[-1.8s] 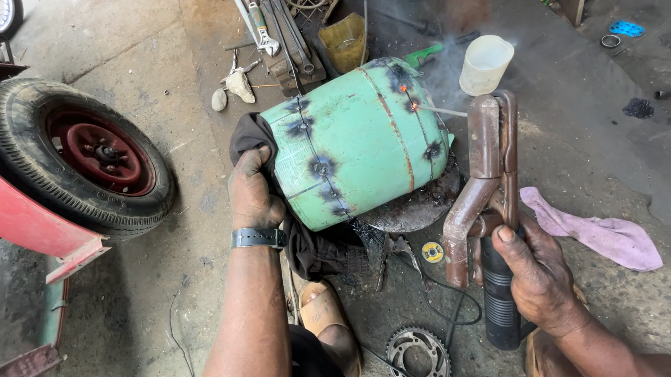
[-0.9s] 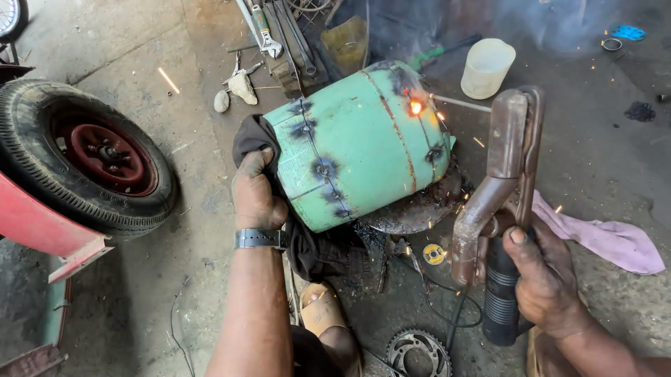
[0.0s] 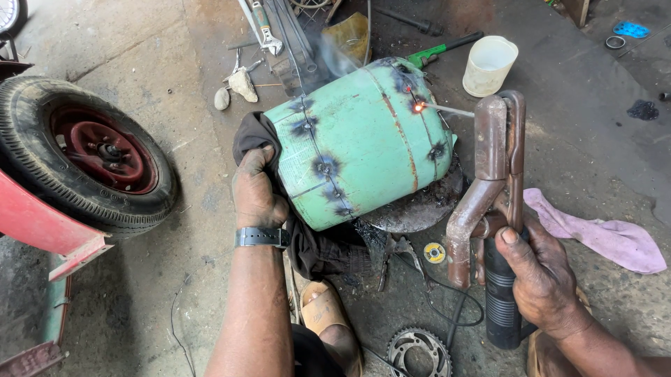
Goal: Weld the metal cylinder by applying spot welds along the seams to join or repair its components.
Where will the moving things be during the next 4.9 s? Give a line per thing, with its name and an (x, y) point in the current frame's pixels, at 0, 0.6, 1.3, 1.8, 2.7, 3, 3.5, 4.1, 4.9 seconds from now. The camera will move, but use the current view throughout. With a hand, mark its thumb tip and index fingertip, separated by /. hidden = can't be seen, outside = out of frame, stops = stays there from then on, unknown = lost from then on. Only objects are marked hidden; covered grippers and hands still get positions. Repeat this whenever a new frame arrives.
welding electrode holder with rod: (494, 205) (488, 205) (529, 190) (538, 200) (508, 195) (510, 194) (508, 197) (498, 204) (487, 195)
dark cloth rag: (309, 246) (309, 247) (299, 237) (301, 236) (310, 238) (309, 237) (298, 236) stops
left hand: (270, 151)/(262, 162) (269, 152)/(268, 146) (259, 182)/(265, 195) (277, 177)/(278, 192) (281, 165)/(280, 186) (284, 162)/(273, 183) (272, 157)/(256, 175) stops
right hand: (504, 233)/(487, 207) (498, 232)/(483, 207) (543, 223)/(519, 204) (548, 235)/(529, 203) (519, 225)/(501, 201) (520, 224)/(498, 214) (519, 226)/(497, 210) (507, 232)/(492, 207) (495, 219)/(477, 199)

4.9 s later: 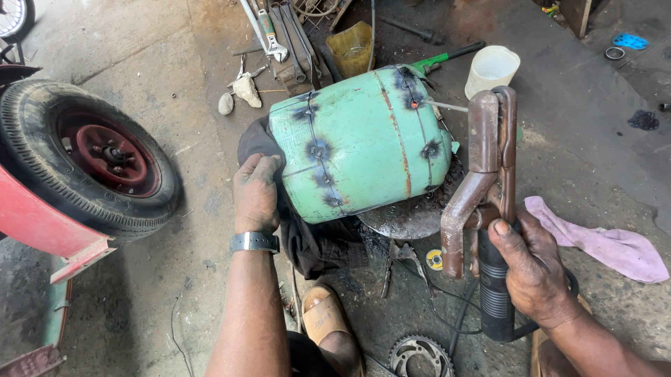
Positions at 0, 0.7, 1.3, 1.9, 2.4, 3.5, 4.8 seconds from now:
left hand: (278, 158)/(254, 180) (278, 159)/(256, 179) (278, 159)/(260, 177) (279, 157)/(257, 178) (279, 161)/(270, 175) stops
right hand: (496, 224)/(478, 204) (491, 224)/(474, 201) (491, 225)/(474, 204) (488, 222)/(467, 218) (485, 217)/(465, 206) (489, 218)/(468, 215) (504, 237)/(490, 205)

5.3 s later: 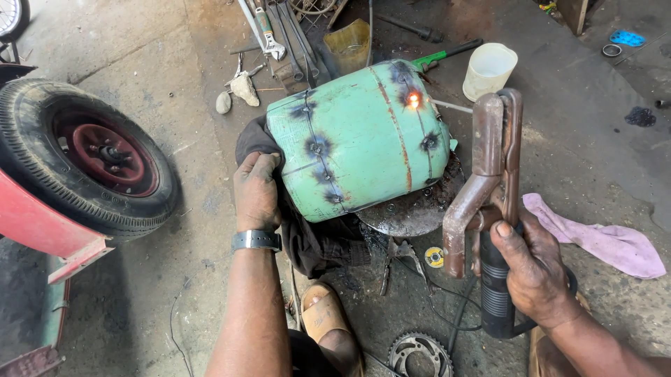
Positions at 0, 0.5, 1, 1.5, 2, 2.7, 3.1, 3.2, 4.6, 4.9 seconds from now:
welding electrode holder with rod: (490, 201) (479, 192) (478, 191) (492, 193) (489, 214) (483, 216) (482, 215) (481, 214) (480, 212) (507, 203)
left hand: (275, 158)/(269, 170) (277, 158)/(256, 176) (277, 158)/(259, 175) (275, 155)/(272, 170) (275, 157)/(267, 172) (275, 156)/(257, 175) (274, 158)/(266, 171) (274, 157)/(269, 169) (275, 157)/(272, 166) (266, 212)/(258, 164)
right hand: (498, 228)/(486, 202) (488, 217)/(471, 195) (487, 215)/(473, 184) (501, 217)/(483, 222) (499, 239)/(487, 229) (493, 238)/(479, 217) (491, 236)/(488, 220) (495, 232)/(480, 217) (490, 234)/(472, 222) (518, 232)/(498, 214)

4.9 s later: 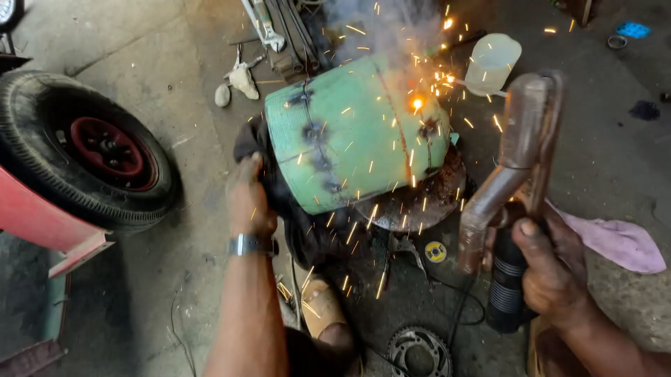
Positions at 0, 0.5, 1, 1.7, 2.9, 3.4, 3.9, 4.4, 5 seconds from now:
green metal cylinder: (356, 134) (356, 126) (354, 121) (351, 115) (353, 116) (352, 111) (329, 137) (347, 151) (364, 147)
welding electrode holder with rod: (512, 195) (558, 190) (557, 189) (551, 193) (552, 197) (544, 195) (531, 213) (513, 221) (507, 211)
dark cloth rag: (299, 229) (305, 224) (313, 221) (319, 219) (327, 224) (335, 220) (309, 239) (301, 250) (309, 247)
left hand: (266, 205)/(259, 156) (280, 172)/(284, 190) (295, 171)/(287, 189) (304, 176)/(301, 181) (318, 193)/(309, 198) (312, 170)/(318, 173) (260, 178)/(260, 178) (260, 164)/(266, 157) (277, 149)/(267, 167)
right hand: (522, 225)/(502, 207) (572, 227)/(543, 204) (571, 225)/(559, 192) (563, 229)/(536, 204) (563, 230)/(535, 215) (553, 229)/(533, 209) (543, 244)/(524, 210) (525, 248)/(500, 225) (517, 240)/(497, 233)

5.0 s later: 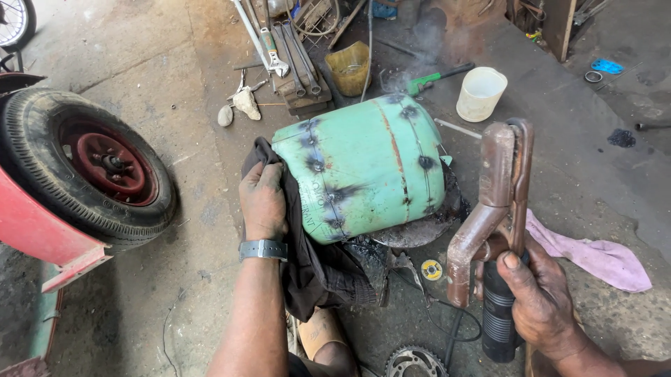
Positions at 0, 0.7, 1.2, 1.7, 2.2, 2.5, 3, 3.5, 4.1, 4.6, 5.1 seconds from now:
welding electrode holder with rod: (496, 230) (491, 227) (471, 220) (468, 221) (467, 222) (481, 217) (472, 221) (470, 220) (467, 220) (463, 218) (472, 216)
right hand: (506, 258)/(487, 252) (499, 254)/(485, 234) (479, 242)/(461, 226) (476, 244)/(459, 226) (480, 238)/(460, 223) (490, 241)/(476, 225) (481, 243)/(463, 226) (480, 241)/(461, 221) (476, 242)/(460, 217) (472, 239)/(456, 214) (480, 239)/(465, 221)

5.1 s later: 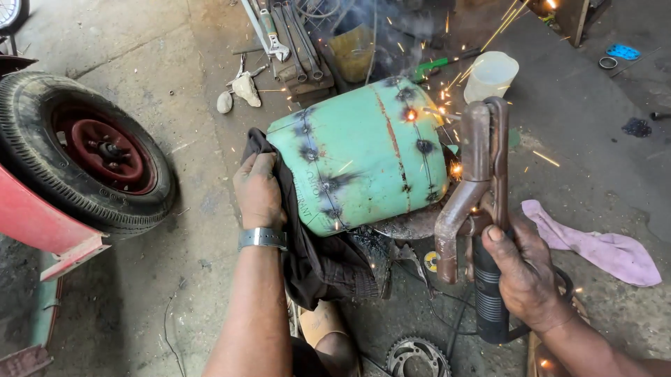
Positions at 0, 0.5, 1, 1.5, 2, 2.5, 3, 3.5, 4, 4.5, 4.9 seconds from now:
welding electrode holder with rod: (481, 206) (475, 209) (474, 208) (486, 208) (496, 201) (482, 207) (477, 207) (473, 206) (496, 205) (482, 207) (475, 209)
left hand: (272, 155)/(267, 169) (273, 156)/(267, 168) (274, 157)/(263, 172) (273, 157)/(273, 157) (274, 156)/(272, 164) (274, 157)/(266, 170) (274, 157)/(268, 170) (275, 157)/(261, 180) (274, 163)/(268, 176) (273, 157)/(270, 168) (274, 158)/(267, 170)
right hand: (489, 230)/(473, 211) (486, 231)/(472, 207) (484, 231)/(470, 205) (497, 230)/(480, 206) (508, 229)/(489, 204) (491, 232)/(474, 209) (487, 230)/(471, 204) (484, 226)/(465, 215) (509, 230)/(488, 216) (492, 232)/(475, 208) (488, 231)/(474, 204)

